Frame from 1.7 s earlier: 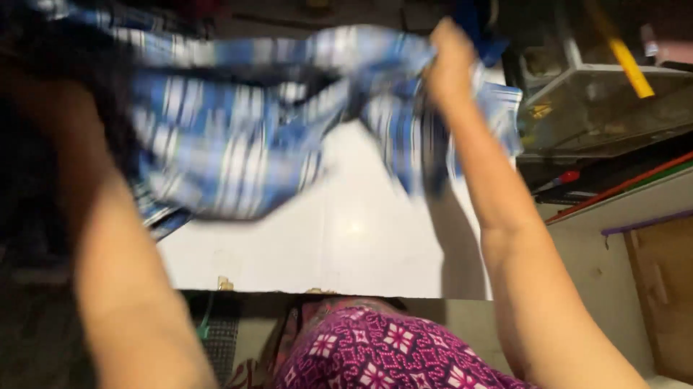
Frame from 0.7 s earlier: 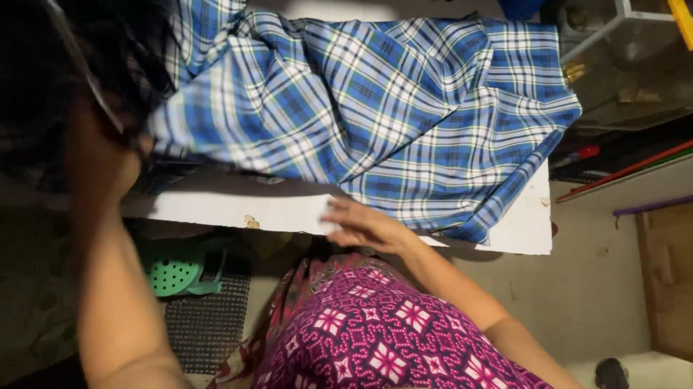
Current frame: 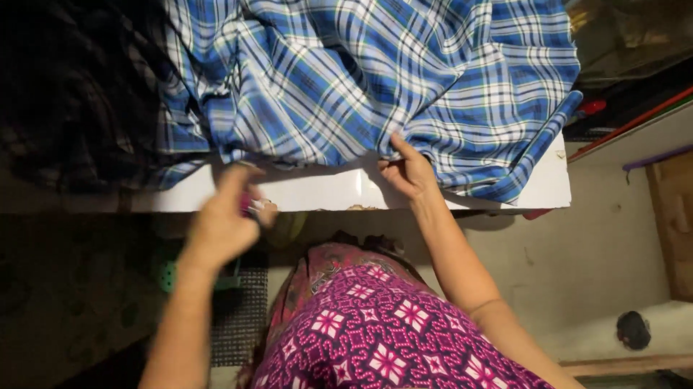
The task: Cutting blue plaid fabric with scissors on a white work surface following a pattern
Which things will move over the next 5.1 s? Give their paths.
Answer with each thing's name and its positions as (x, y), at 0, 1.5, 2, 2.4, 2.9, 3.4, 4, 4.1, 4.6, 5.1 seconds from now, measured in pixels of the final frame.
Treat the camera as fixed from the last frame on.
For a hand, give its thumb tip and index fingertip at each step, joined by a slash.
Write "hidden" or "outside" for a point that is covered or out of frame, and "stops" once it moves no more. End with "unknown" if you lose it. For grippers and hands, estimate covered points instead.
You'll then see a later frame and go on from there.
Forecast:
blue plaid fabric: (319, 86) (331, 97) (338, 88) (334, 85) (336, 84) (337, 85) (342, 86) (344, 87) (345, 87) (348, 91)
large scissors with black and pink handles: (251, 200) (374, 183) (378, 174) (381, 169) (387, 159) (396, 154) (397, 150) (398, 151) (406, 145) (417, 143)
left hand: (274, 215)/(259, 177) (374, 220)/(370, 191) (370, 223)/(373, 193) (376, 218)/(377, 188) (384, 205)/(381, 178) (401, 199)/(391, 171) (399, 197)/(388, 176) (399, 196)/(390, 176) (412, 197)/(402, 173) (424, 189)/(414, 170)
right hand: (392, 136)/(391, 142) (412, 138)/(406, 145) (420, 113)/(411, 131) (429, 108)/(420, 133) (428, 108)/(419, 132) (422, 124)/(406, 136) (416, 140)/(407, 151) (415, 138)/(408, 151) (418, 146)/(407, 155) (419, 151)/(405, 154)

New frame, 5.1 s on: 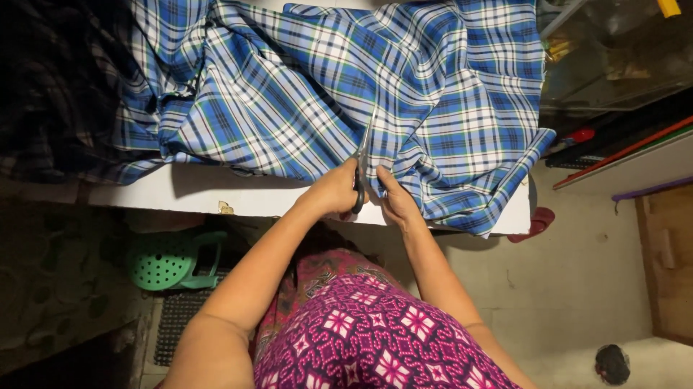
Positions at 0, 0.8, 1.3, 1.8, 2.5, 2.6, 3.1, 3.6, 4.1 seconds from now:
blue plaid fabric: (309, 97) (327, 93) (335, 89) (327, 88) (330, 90) (331, 91) (333, 91) (335, 92) (327, 87)
large scissors with black and pink handles: (363, 153) (379, 142) (382, 136) (386, 129) (382, 131) (384, 129) (384, 133) (352, 159) (261, 58)
left hand: (365, 200)/(361, 180) (389, 188)/(375, 169) (389, 175)/(371, 157) (405, 174)/(377, 154) (394, 169)/(370, 157) (398, 173)/(372, 158) (391, 184)/(371, 159) (339, 193)/(341, 166) (257, 100)/(246, 70)
right hand: (375, 162)/(366, 164) (385, 176)/(373, 174) (390, 179)/(379, 177) (390, 192)/(384, 191) (395, 209)/(392, 206) (395, 213)/(393, 208) (398, 220)/(396, 212) (413, 233)/(412, 240) (441, 268)/(431, 263)

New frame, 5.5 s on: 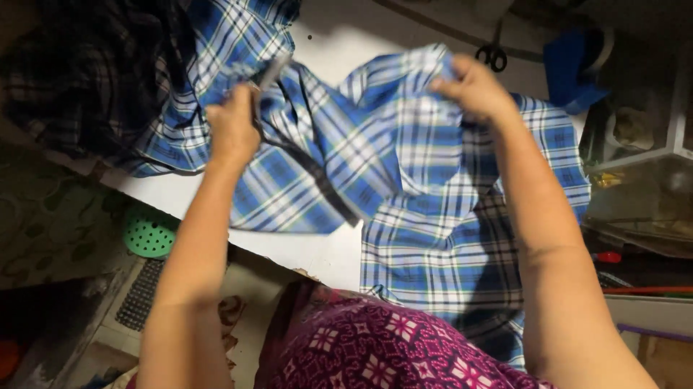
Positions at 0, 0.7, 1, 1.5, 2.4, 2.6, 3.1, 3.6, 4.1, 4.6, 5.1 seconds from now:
blue plaid fabric: (341, 146) (325, 176) (320, 178) (329, 166) (344, 146) (347, 146) (343, 165) (344, 190) (346, 203) (357, 210) (362, 212)
large scissors with black and pink handles: (260, 86) (118, 160) (119, 152) (124, 152) (313, 109) (317, 118) (329, 160) (294, 193) (335, 300) (354, 280) (356, 279)
left hand: (241, 118)/(250, 94) (117, 194)/(105, 160) (109, 166)/(103, 152) (125, 199)/(111, 170) (310, 145)/(307, 117) (313, 155)/(309, 122) (321, 199)/(321, 163) (313, 241)/(295, 197) (338, 351)/(334, 317) (371, 330)/(349, 293) (369, 324)/(352, 298)
right hand: (432, 86)/(436, 73) (408, 101)/(417, 99) (344, 143)/(352, 125) unknown

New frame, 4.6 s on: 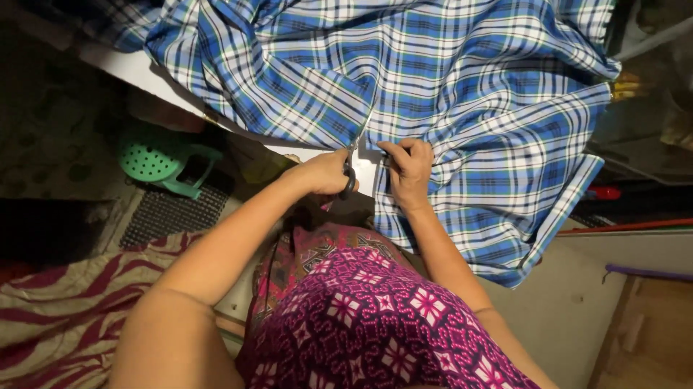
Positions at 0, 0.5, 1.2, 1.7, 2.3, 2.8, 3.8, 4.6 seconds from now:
blue plaid fabric: (357, 76) (363, 76) (369, 74) (369, 66) (371, 68) (371, 69) (376, 66) (379, 60)
large scissors with black and pink handles: (353, 151) (355, 155) (368, 144) (370, 134) (374, 128) (379, 121) (383, 108) (390, 83)
left hand: (369, 195)/(348, 171) (366, 196)/(350, 178) (383, 189)/(365, 173) (382, 174)/(370, 166) (387, 163)/(374, 157) (395, 154)/(380, 149) (395, 141)/(386, 137) (402, 116)/(388, 117)
right hand: (396, 152)/(380, 144) (401, 150)/(383, 146) (404, 158)/(390, 154) (406, 161)/(391, 157) (410, 166)/(395, 162) (410, 172)/(396, 169) (412, 186)/(401, 185) (412, 197)/(402, 196)

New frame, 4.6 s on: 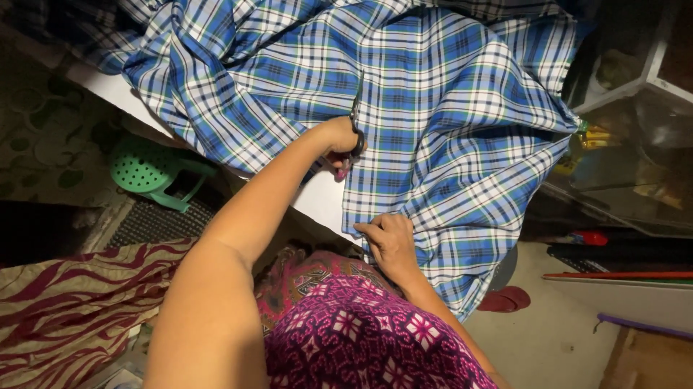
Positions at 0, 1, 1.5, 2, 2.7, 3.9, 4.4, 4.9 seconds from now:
blue plaid fabric: (341, 97) (345, 88) (347, 83) (345, 77) (347, 64) (348, 68) (331, 82) (321, 95)
large scissors with black and pink handles: (354, 119) (360, 107) (359, 103) (359, 94) (366, 73) (322, 34) (266, 90) (314, 2)
left hand: (363, 151)/(353, 151) (371, 137)/(360, 137) (368, 132)/(359, 133) (367, 126)/(359, 123) (373, 104)/(368, 106) (316, 85)/(317, 52) (252, 121)/(258, 91) (304, 50)/(310, 17)
right hand: (367, 231)/(358, 229) (375, 241)/(366, 238) (377, 241)/(368, 239) (380, 245)/(371, 244) (383, 254)/(372, 246) (411, 163)/(409, 140) (420, 200)/(414, 195) (403, 70)/(410, 53)

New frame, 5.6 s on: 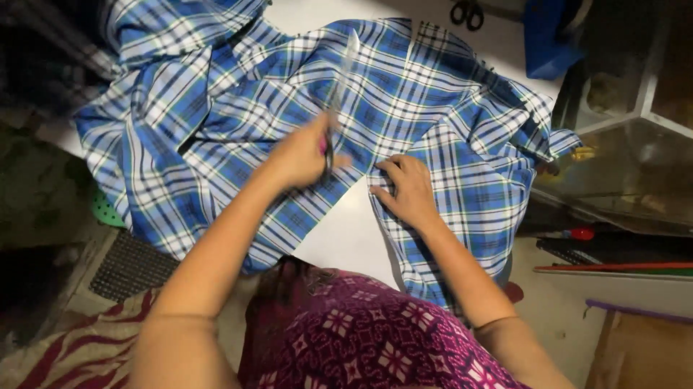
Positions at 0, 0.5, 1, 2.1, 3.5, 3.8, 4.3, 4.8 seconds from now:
blue plaid fabric: (319, 146) (312, 145) (312, 146) (315, 146) (325, 132) (326, 127) (329, 120) (331, 114)
large scissors with black and pink handles: (332, 113) (339, 219) (353, 203) (363, 192) (377, 162) (379, 152) (382, 139) (388, 128)
left hand: (349, 161)/(335, 132) (343, 255)/(334, 243) (358, 239)/(346, 229) (368, 228)/(357, 224) (385, 197)/(374, 193) (392, 187)/(378, 184) (392, 173)/(381, 170) (399, 159)/(389, 156)
right hand: (373, 187)/(377, 163) (365, 187)/(380, 173) (369, 185)/(380, 180) (368, 187)/(385, 163) (374, 189)/(382, 169) (375, 191)/(385, 172) (371, 190)/(389, 177) (370, 189)/(386, 170)

